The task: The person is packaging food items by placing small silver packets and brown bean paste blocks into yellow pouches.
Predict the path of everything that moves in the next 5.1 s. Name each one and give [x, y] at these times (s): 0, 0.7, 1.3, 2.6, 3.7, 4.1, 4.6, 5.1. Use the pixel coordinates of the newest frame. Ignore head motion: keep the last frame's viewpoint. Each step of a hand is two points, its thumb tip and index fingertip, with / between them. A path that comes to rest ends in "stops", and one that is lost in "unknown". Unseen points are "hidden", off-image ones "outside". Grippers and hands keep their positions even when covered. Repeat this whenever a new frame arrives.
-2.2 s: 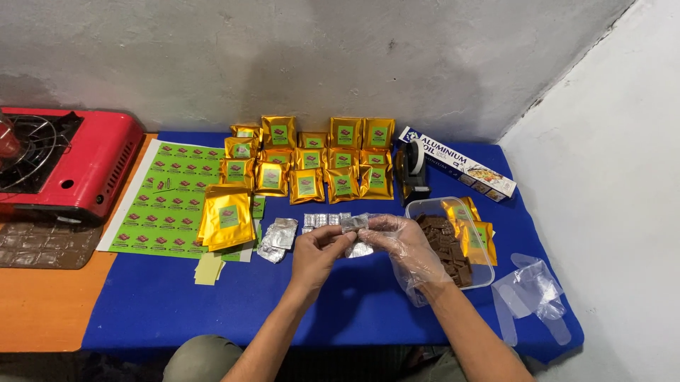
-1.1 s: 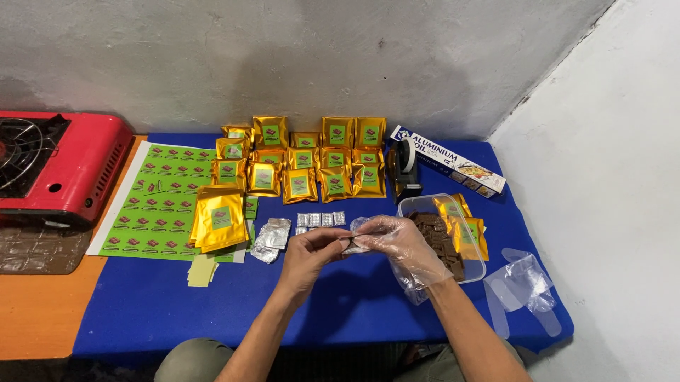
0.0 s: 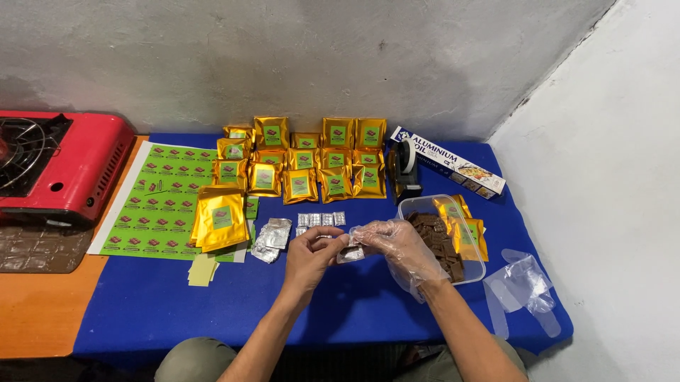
right hand: [353, 234]/[353, 240] [351, 236]/[356, 226] [349, 259]/[351, 235] [348, 235]/[356, 239] [352, 234]/[361, 232] [351, 233]/[364, 223] [354, 229]/[360, 212] [351, 230]/[357, 216]

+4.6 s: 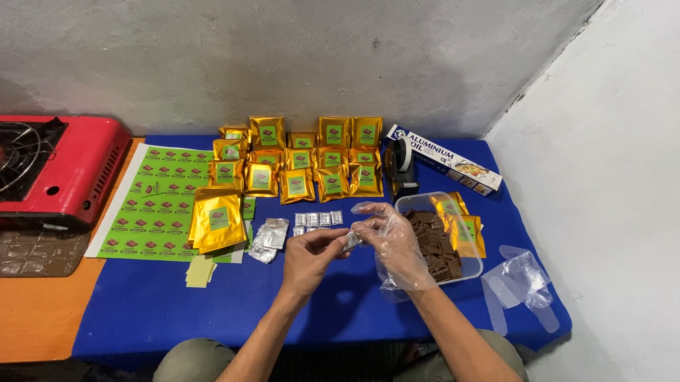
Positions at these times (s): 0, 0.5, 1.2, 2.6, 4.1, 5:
foil-wrapped brown block: [352, 240] [345, 234] [343, 230] [345, 231] [341, 226] [353, 215]
left hand: [349, 239]/[347, 228] [343, 234]/[341, 224] [339, 231]/[337, 220] [344, 230]/[342, 221] [334, 225]/[332, 215] [344, 211]/[344, 198]
right hand: [351, 227]/[356, 211] [347, 229]/[353, 215] [341, 217]/[342, 229] [344, 216]/[345, 229] [350, 202]/[336, 216] [362, 208]/[351, 216]

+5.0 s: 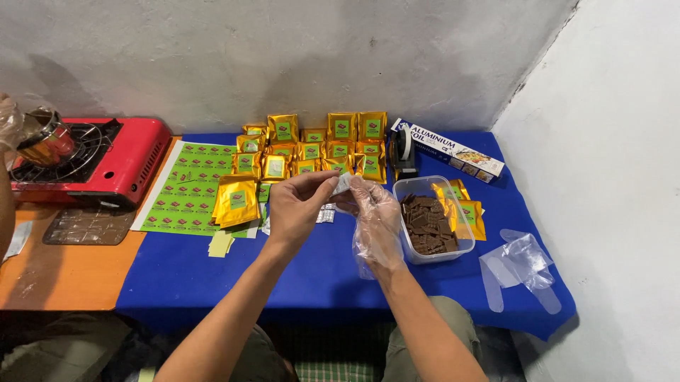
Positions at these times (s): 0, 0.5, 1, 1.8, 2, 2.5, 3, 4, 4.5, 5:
foil-wrapped brown block: [343, 184] [354, 175] [341, 185] [350, 194] [354, 195] [352, 194] [352, 196] [353, 197] [354, 197] [349, 191]
left hand: [335, 180]/[335, 169] [349, 171]/[350, 161] [334, 181]/[336, 172] [346, 191]/[350, 182] [351, 192]/[355, 183] [348, 192]/[351, 184] [347, 192]/[351, 184] [352, 195]/[355, 186] [349, 194]/[353, 185] [345, 190]/[347, 181]
right hand: [350, 177]/[342, 185] [365, 166]/[353, 174] [350, 178]/[345, 184] [354, 179]/[348, 187] [358, 180]/[352, 189] [356, 181]/[349, 188] [353, 185]/[348, 186] [360, 186]/[351, 191] [361, 188]/[353, 190] [367, 183]/[354, 184]

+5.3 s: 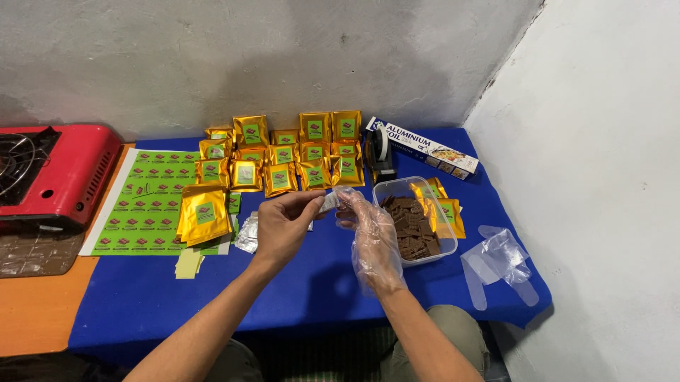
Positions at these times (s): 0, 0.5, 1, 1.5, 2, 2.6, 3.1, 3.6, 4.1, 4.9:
left hand: [326, 199]/[327, 189] [325, 199]/[325, 189] [326, 199]/[327, 190] [327, 202]/[328, 192] [332, 206]/[335, 196] [334, 207]/[338, 198] [331, 202]/[335, 192] [337, 214]/[328, 189] [330, 206]/[321, 185] [338, 213]/[327, 187]
right hand: [348, 193]/[335, 195] [349, 192]/[337, 194] [352, 191]/[338, 192] [347, 189]/[335, 197] [337, 203]/[333, 202] [346, 197]/[340, 196] [329, 210]/[336, 198] [337, 210]/[342, 196] [332, 210]/[337, 200] [331, 205]/[335, 204]

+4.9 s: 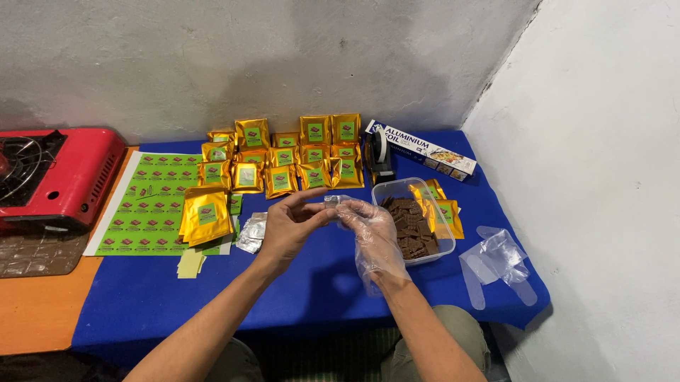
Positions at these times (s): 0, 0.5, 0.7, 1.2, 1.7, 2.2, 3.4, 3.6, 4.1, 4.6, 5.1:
foil-wrapped brown block: [333, 205] [337, 220] [340, 223] [337, 225] [339, 223] [339, 222] [341, 225] [340, 224] [341, 225] stops
left hand: [338, 212]/[327, 187] [345, 227]/[340, 196] [343, 230]/[341, 196] [339, 237]/[341, 202] [338, 232]/[340, 199] [339, 231]/[339, 199] [342, 235]/[342, 203] [341, 234]/[342, 202] [343, 235]/[342, 202] [343, 237]/[344, 203] [347, 242]/[347, 207]
right hand: [331, 205]/[335, 204] [331, 217]/[338, 212] [332, 217]/[339, 215] [331, 217]/[337, 224] [337, 209]/[340, 216] [338, 202]/[335, 217] [333, 214]/[337, 223] [335, 205]/[335, 219] [339, 208]/[338, 218] [336, 210]/[335, 216] [336, 213]/[339, 223]

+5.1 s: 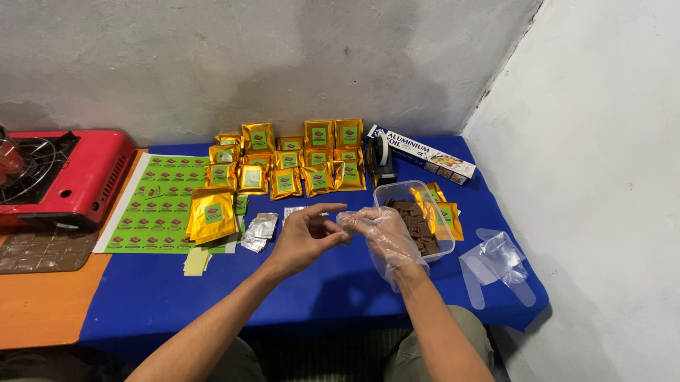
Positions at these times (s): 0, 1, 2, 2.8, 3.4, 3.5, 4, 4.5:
foil-wrapped brown block: [344, 228] [338, 222] stops
left hand: [350, 240]/[350, 206] [345, 231]/[343, 199] [347, 228]/[344, 212] [339, 222]/[333, 212] [345, 225]/[339, 213] [345, 226]/[340, 210] [342, 221]/[341, 214] [338, 216]/[336, 214]
right hand: [340, 212]/[342, 222] [332, 217]/[333, 214] [337, 220]/[347, 222] [336, 215]/[342, 211] [339, 213]/[344, 212] [340, 212]/[345, 214] [340, 214]/[343, 217] [320, 229]/[327, 225]

